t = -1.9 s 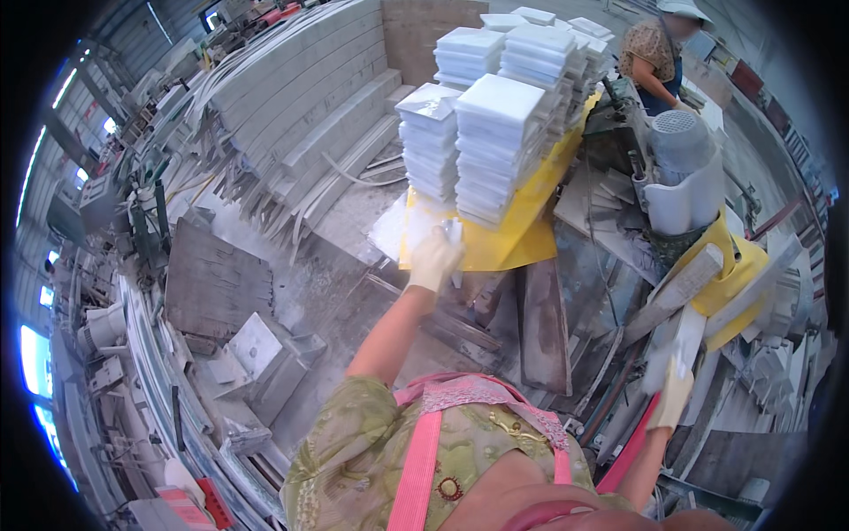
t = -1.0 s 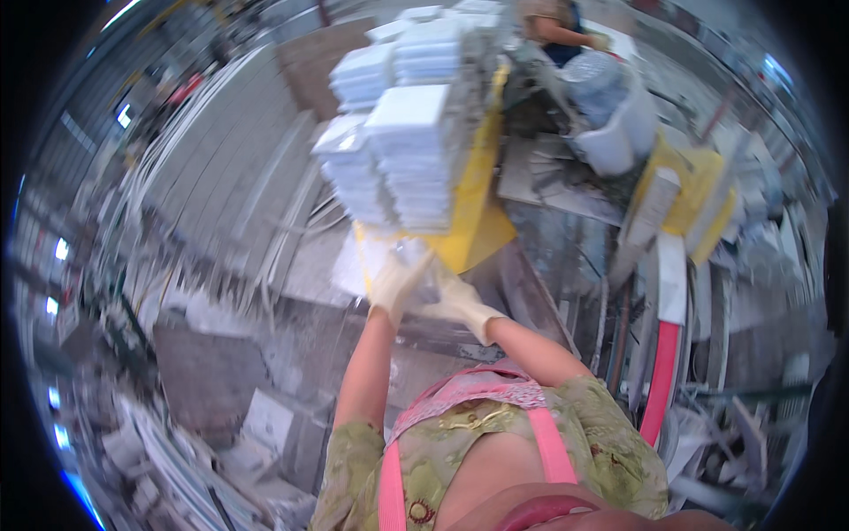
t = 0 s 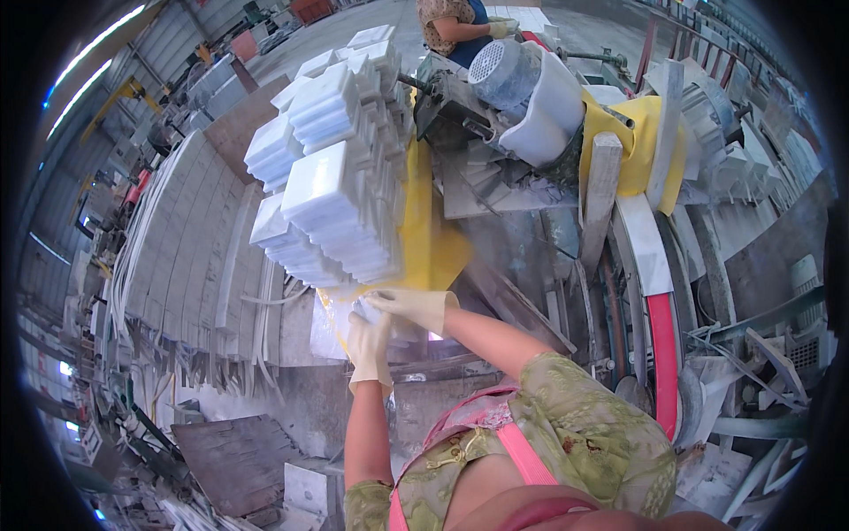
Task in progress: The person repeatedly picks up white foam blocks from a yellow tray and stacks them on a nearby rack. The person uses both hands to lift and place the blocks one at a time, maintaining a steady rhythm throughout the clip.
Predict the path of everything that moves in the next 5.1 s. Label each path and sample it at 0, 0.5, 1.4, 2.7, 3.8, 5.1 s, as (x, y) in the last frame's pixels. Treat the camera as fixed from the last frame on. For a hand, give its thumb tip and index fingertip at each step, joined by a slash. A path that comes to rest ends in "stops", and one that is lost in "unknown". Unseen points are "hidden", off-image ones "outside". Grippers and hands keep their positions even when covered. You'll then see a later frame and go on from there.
left hand: (391, 309)/(359, 320) (390, 311)/(357, 318) (390, 310)/(358, 320) (386, 310)/(341, 306) (388, 295)/(360, 306) (389, 309)/(349, 305)
right hand: (376, 299)/(371, 297) (376, 295)/(373, 298) (401, 349)/(376, 290) (631, 296)/(645, 279) (642, 305)/(667, 291) (639, 322)/(667, 307)

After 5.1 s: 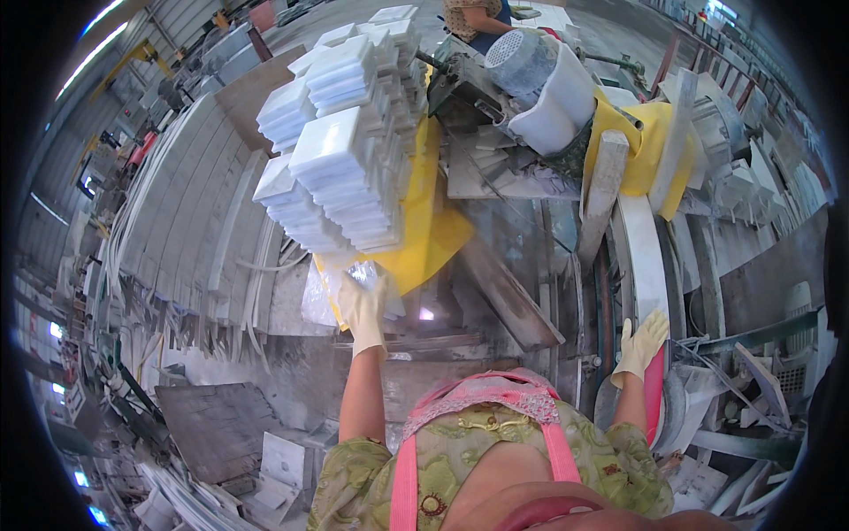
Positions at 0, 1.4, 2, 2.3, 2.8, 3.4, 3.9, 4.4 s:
white square tile: (651, 319) (651, 319) (651, 319) (660, 285) (658, 279) (411, 271) (384, 279) hidden
right hand: (630, 322)/(658, 310) (635, 345)/(656, 318) (639, 330)/(652, 296) (645, 310)/(651, 280) (646, 307)/(653, 288) (407, 263)/(406, 258) (377, 298)/(380, 262) (401, 320)/(404, 280)

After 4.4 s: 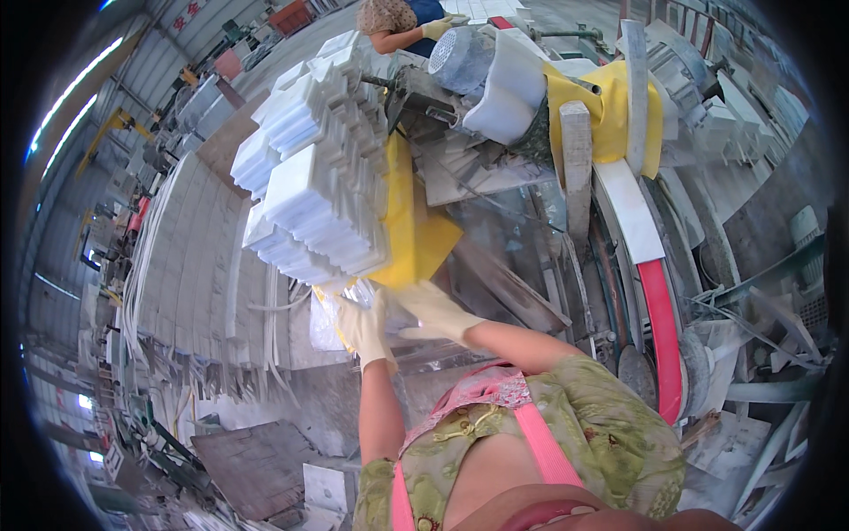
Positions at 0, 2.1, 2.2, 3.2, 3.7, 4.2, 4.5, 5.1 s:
white square tile: (645, 244) (645, 244) (645, 244) (645, 244) (645, 244) (645, 244) (645, 244) (659, 262)

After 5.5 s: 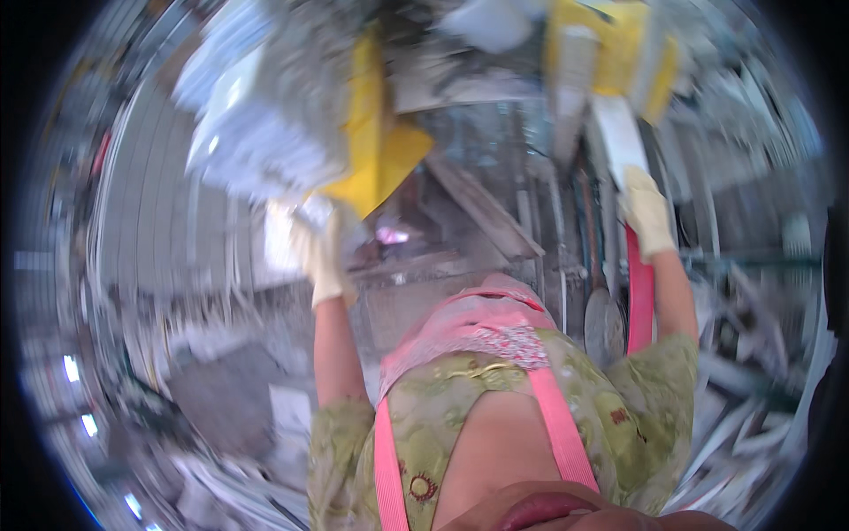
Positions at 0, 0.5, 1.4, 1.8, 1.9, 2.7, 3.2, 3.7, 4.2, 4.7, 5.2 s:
white square tile: (631, 173) (359, 206) (345, 217) hidden hidden hidden hidden hidden hidden hidden hidden
left hand: (336, 212)/(283, 204) (342, 205)/(294, 212) (356, 204)/(287, 217) (344, 223)/(296, 188) (335, 232)/(297, 181) (288, 235)/(294, 218) (282, 234)/(287, 220) (297, 232)/(293, 222) (323, 231)/(280, 198) (334, 234)/(301, 209) (331, 246)/(289, 213)
right hand: (626, 191)/(631, 165) (402, 174)/(405, 176) (348, 255)/(360, 201) (322, 266)/(343, 231) (313, 270)/(327, 245) (312, 200)/(312, 193) (316, 202)/(310, 194) (325, 200)/(321, 197) (309, 199)/(309, 192) (314, 188)/(311, 198) (333, 201)/(334, 194)

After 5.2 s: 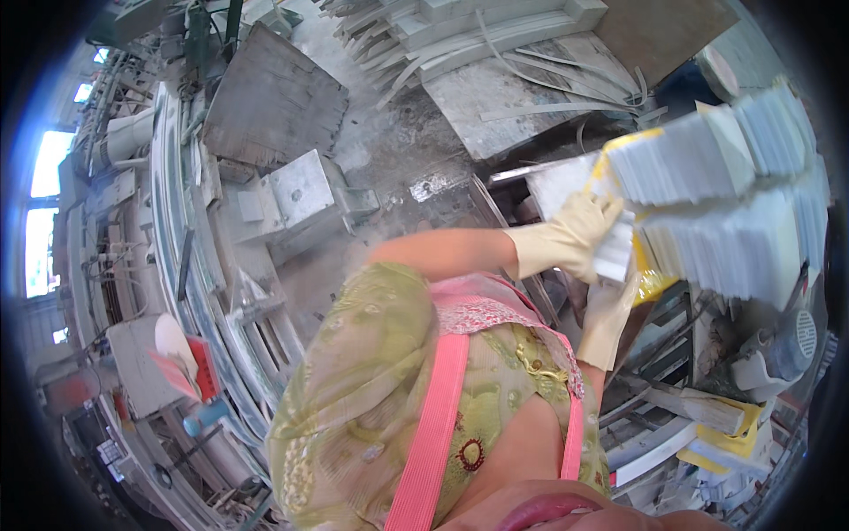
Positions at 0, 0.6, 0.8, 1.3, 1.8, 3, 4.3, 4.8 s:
small stack of white square tiles: (608, 244) (371, 58) (334, 59) (386, 21) (410, 11) (414, 14) (416, 4) (414, 0)
left hand: (590, 275)/(610, 201) (375, 67)/(381, 71) (330, 70)/(340, 75) (377, 36)/(383, 44) (405, 27)/(408, 33) (406, 23)/(404, 41) (404, 16)/(408, 34) (405, 15)/(399, 34)
right hand: (636, 268)/(629, 244) (538, 80)/(546, 74) (555, 93)/(560, 95) (492, 83)/(492, 94) (460, 106)/(458, 118) (452, 77)/(447, 68) (426, 21)/(450, 21) (403, 27)/(419, 8)

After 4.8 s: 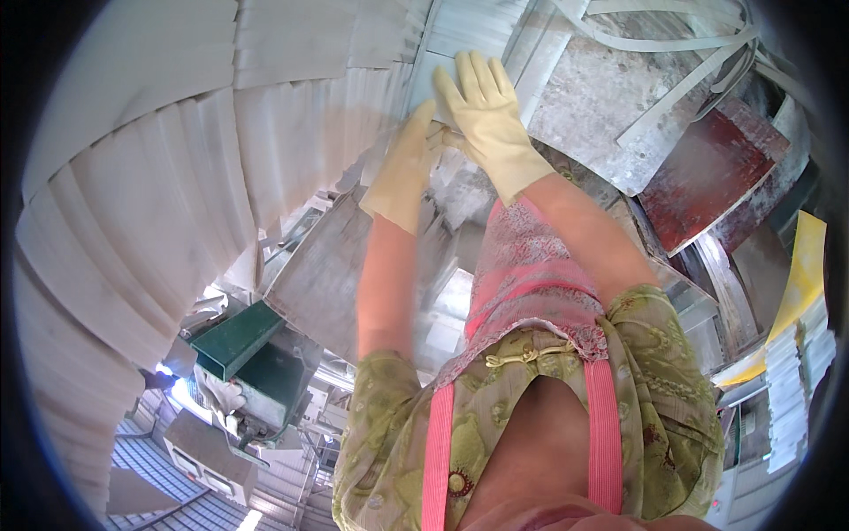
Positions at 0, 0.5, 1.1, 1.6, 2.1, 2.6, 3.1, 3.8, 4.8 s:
white square tile: hidden hidden (487, 104) (537, 124) (510, 121) (517, 130) (572, 117) outside hidden
left hand: (426, 96)/(430, 106) (399, 89)/(434, 99) (400, 86)/(438, 97) (431, 94)/(426, 85) (443, 120)/(443, 112) (525, 139)/(524, 127) (541, 111)/(551, 81) unknown
right hand: (454, 126)/(443, 71) (457, 115)/(445, 66) (505, 136)/(489, 82) (542, 114)/(533, 120) (519, 121)/(502, 109) (504, 188)/(543, 110) (615, 139)/(592, 128) outside unknown

